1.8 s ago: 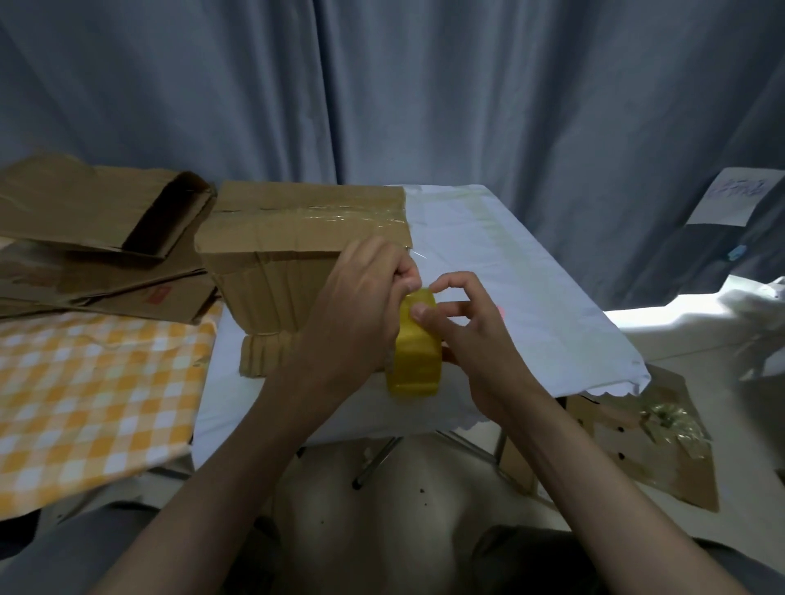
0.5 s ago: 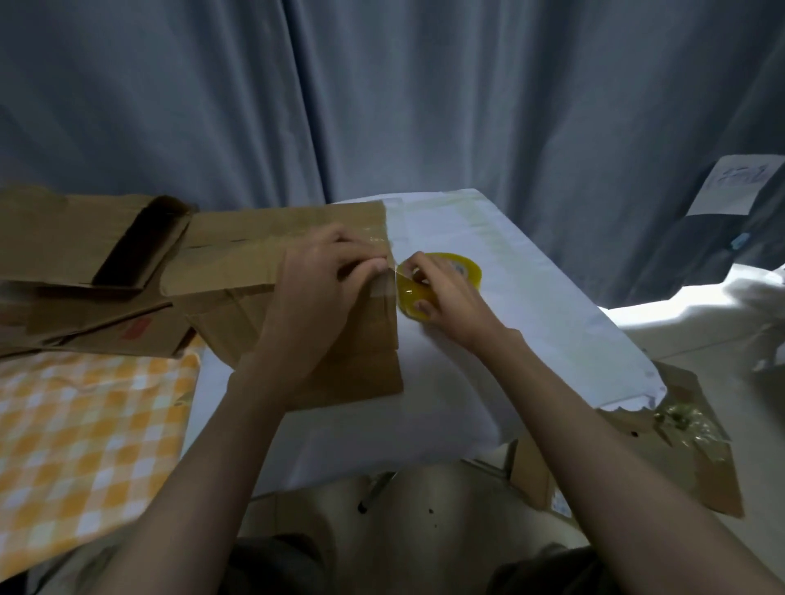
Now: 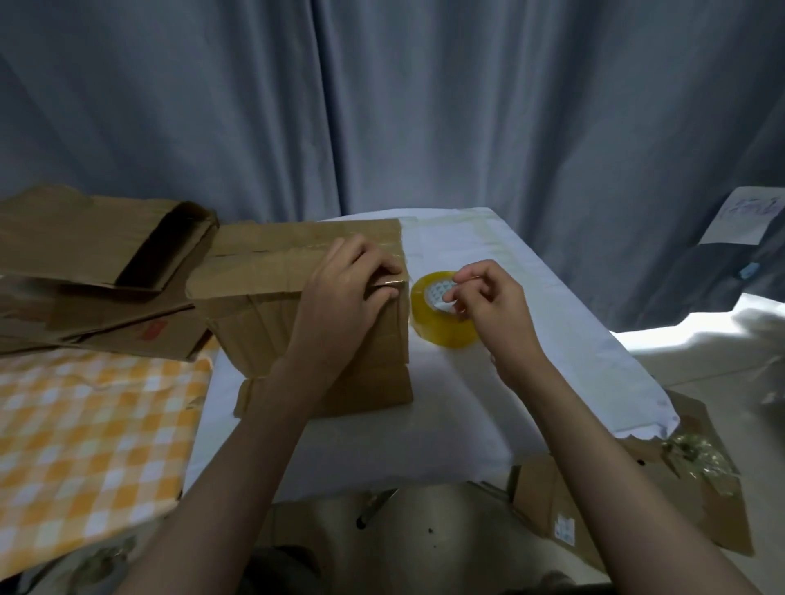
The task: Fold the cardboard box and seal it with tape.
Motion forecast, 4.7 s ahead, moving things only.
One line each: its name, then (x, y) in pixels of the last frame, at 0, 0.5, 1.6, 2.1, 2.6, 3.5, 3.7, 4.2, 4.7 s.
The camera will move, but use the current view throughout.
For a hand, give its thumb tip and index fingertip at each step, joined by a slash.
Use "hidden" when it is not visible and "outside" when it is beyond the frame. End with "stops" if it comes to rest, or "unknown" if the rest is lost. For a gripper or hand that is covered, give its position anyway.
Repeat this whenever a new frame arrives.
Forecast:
brown cardboard box with shipping label: (300, 307) (297, 308) (288, 301) (283, 318) (275, 328) (279, 334) (278, 334) (280, 330) (284, 327)
left hand: (391, 284)/(389, 271) (395, 287)/(385, 286) (274, 312)/(274, 310) (244, 323)/(239, 318) (249, 349)/(235, 331) (249, 350)/(251, 342) (268, 342)/(245, 345) (302, 343)/(275, 319) (300, 335)/(280, 319)
right hand: (466, 289)/(457, 284) (438, 298)/(438, 289) (403, 269)/(377, 242) (367, 281)/(357, 255) (366, 313)/(358, 288) (367, 313)/(361, 312) (353, 318)/(359, 315) (344, 322)/(327, 296) (338, 314)/(334, 290)

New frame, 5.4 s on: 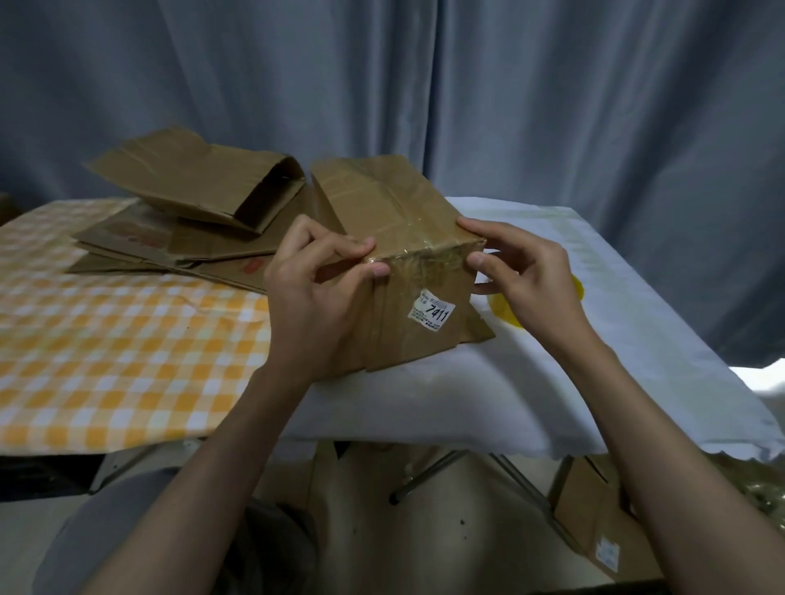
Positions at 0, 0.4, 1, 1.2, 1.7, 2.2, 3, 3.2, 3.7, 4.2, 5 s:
brown cardboard box with shipping label: (399, 260) (411, 244) (404, 272) (402, 268) (385, 300) (373, 290) (373, 278) stops
yellow tape roll: (535, 298) (535, 298) (535, 298) (535, 298) (535, 298) (535, 298) (576, 259) (604, 249) (610, 308) (632, 324) (650, 341)
left hand: (382, 260)/(365, 244) (349, 227)/(350, 212) (391, 265)/(374, 233) (442, 281)/(371, 235) (317, 272)/(292, 227) (285, 235)/(291, 201) (478, 252)/(474, 224) (537, 245)/(563, 221) (555, 289)/(564, 285) (562, 241)/(570, 247) (590, 245)/(607, 249)
right hand: (475, 256)/(463, 220) (461, 262)/(471, 220) (425, 285)/(426, 256) (440, 296)/(426, 231) (465, 237)/(482, 194) (478, 273)/(485, 237) (566, 307)/(571, 276) (580, 301)/(588, 265) (588, 346)/(579, 307) (559, 306)/(554, 308) (585, 264)/(595, 246)

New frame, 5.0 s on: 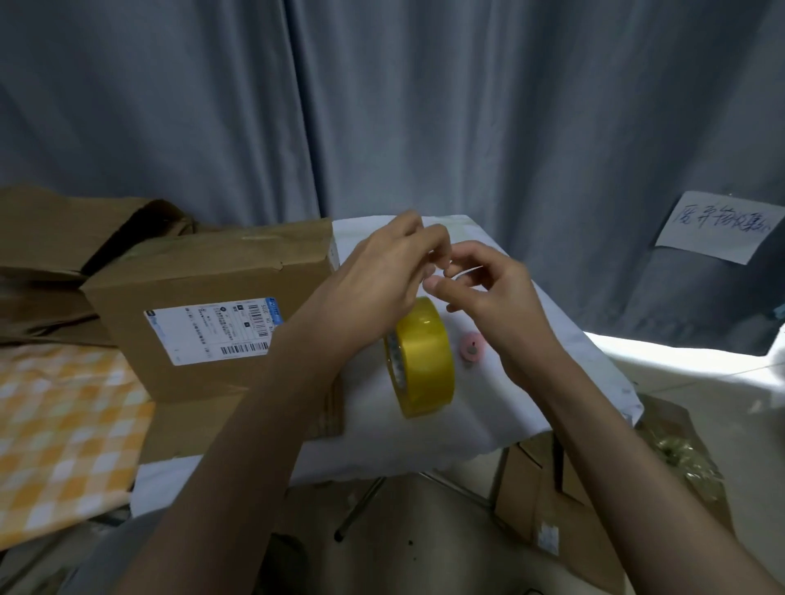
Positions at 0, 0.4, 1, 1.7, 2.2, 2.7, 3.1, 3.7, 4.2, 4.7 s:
brown cardboard box with shipping label: (221, 326) (221, 326) (221, 326) (221, 326) (221, 326) (221, 326) (225, 331) (229, 335) (234, 336) (220, 335)
yellow tape roll: (420, 357) (416, 350) (413, 348) (412, 347) (389, 320) (346, 295) (361, 309) (346, 344) (347, 346) (346, 354)
left hand: (425, 259)/(441, 261) (414, 275)/(417, 240) (395, 264)/(395, 273) (398, 224)/(393, 232) (345, 189)/(342, 193) (332, 201)/(325, 205) (337, 218)/(335, 218) (334, 216)/(330, 215) (335, 222)/(332, 221) (329, 222)/(337, 222)
right hand: (426, 277)/(435, 258) (438, 266)/(434, 264) (400, 326)/(416, 306) (394, 336)/(399, 342) (389, 304)/(370, 321) (342, 277)/(329, 292) (331, 263)/(361, 309) (329, 260)/(316, 312) (329, 264)/(330, 317) (332, 285)/(318, 319)

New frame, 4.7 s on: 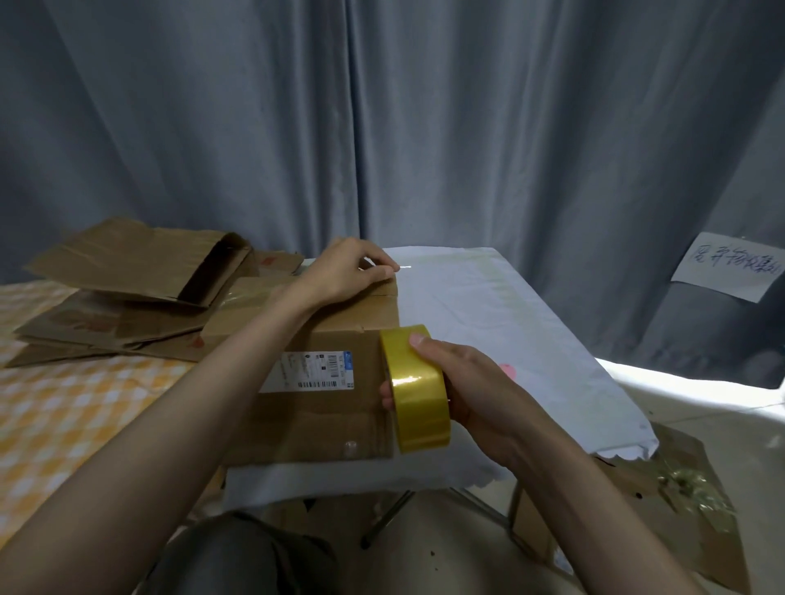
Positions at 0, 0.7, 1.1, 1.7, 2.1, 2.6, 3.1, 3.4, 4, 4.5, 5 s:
brown cardboard box with shipping label: (307, 363) (320, 356) stops
yellow tape roll: (416, 388) (432, 353) (430, 379) (430, 383) stops
small pink box cutter: (507, 371) (507, 371) (507, 371) (503, 380) (510, 366) (458, 311) (438, 310) (437, 323) (433, 324) (430, 324) (437, 319)
left hand: (391, 269)/(396, 267) (415, 284)/(398, 252) (416, 290)/(397, 256) (417, 287)/(401, 261) (415, 290)/(402, 283) (387, 312)/(390, 301) (428, 353)/(411, 388) (440, 372)/(428, 399) (442, 373)/(429, 400) (439, 371)/(428, 397) (434, 367)/(428, 389)
right hand: (412, 334)/(393, 357) (429, 308)/(416, 335) (423, 331)/(415, 359) (507, 369)/(483, 359) (519, 373)/(505, 370) (450, 309)/(450, 298) (425, 305)/(430, 298) (429, 325)/(427, 321) (425, 332)/(421, 325) (423, 332)/(419, 324) (430, 328)/(422, 321)

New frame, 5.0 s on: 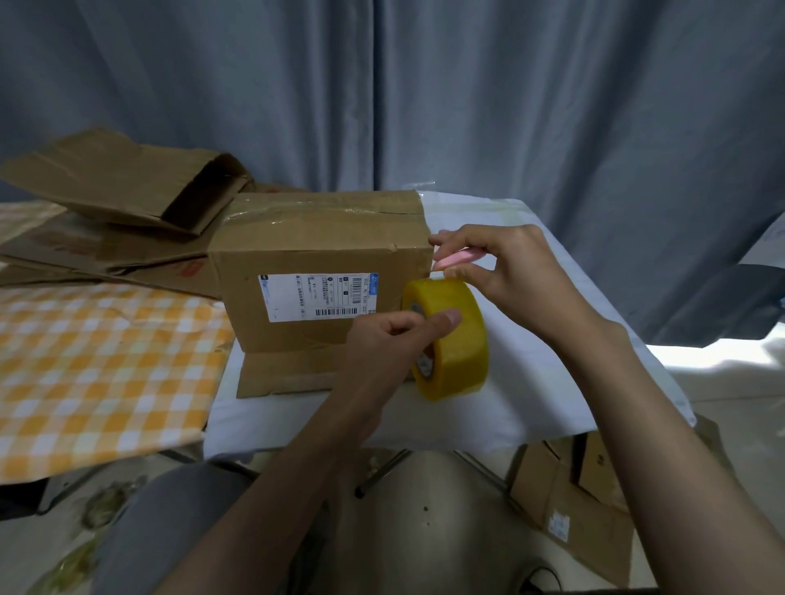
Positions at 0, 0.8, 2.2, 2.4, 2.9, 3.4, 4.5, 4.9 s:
yellow tape roll: (446, 337) (450, 335) (467, 343) (468, 349) (480, 355) (530, 328) (454, 281) (455, 280)
small pink box cutter: (459, 258) (511, 323) stops
left hand: (449, 314)/(440, 340) (453, 312)/(441, 340) (473, 322)/(457, 355) (451, 288)/(434, 287) (452, 284)/(452, 288) (480, 236)/(477, 245) (403, 242)/(402, 222) (427, 259)/(407, 236)
right hand: (448, 270)/(439, 261) (483, 294)/(483, 297) (457, 283)/(450, 284) (471, 285)/(458, 289) (475, 314)/(490, 284) (502, 294)/(512, 288) (441, 321)/(436, 300) (453, 228)/(441, 254)

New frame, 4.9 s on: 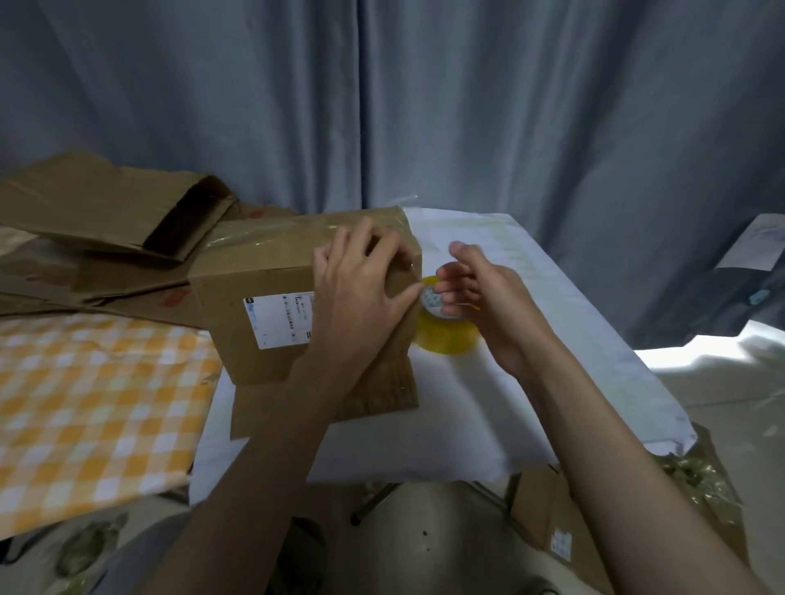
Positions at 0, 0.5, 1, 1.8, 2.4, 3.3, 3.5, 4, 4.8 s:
left hand: (422, 283)/(402, 261) (417, 267)/(401, 258) (409, 266)/(403, 248) (416, 275)/(397, 264) (398, 200)/(398, 201) (413, 211)/(404, 219) (411, 211)/(408, 215) (403, 223)/(419, 233) (410, 224)/(412, 243)
right hand: (448, 251)/(436, 278) (425, 259)/(430, 270) (417, 277)/(419, 286) (442, 274)/(450, 270) (423, 254)/(435, 268) (420, 272)/(427, 259) (420, 274)/(412, 260) (419, 253)/(422, 239) (408, 270)/(417, 267)

